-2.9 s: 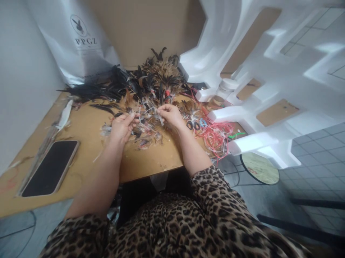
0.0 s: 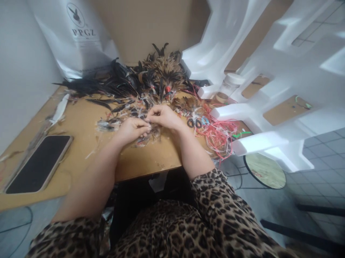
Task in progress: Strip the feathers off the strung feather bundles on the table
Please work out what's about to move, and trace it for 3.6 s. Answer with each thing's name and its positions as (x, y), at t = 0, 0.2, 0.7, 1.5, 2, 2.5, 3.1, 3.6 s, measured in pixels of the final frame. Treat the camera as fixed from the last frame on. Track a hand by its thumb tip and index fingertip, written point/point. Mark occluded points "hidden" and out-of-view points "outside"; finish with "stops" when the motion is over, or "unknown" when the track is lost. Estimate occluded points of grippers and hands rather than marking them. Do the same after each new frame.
small brown feather bundle: (146, 120) (153, 111) (139, 104) (155, 111) (142, 103) (142, 106) (138, 106) (138, 104)
left hand: (150, 130)/(150, 130) (147, 120)/(147, 121) (140, 114)/(140, 114) (149, 123)/(151, 124) (144, 116)/(145, 116) (145, 118)/(142, 117) (143, 117)/(139, 117) (144, 117)/(142, 116)
right hand: (147, 119)/(149, 120) (149, 114)/(150, 115) (141, 115)/(141, 117) (148, 114)/(150, 116) (143, 112)/(144, 112) (143, 113)/(145, 115) (145, 114)/(145, 116) (147, 109)/(148, 112)

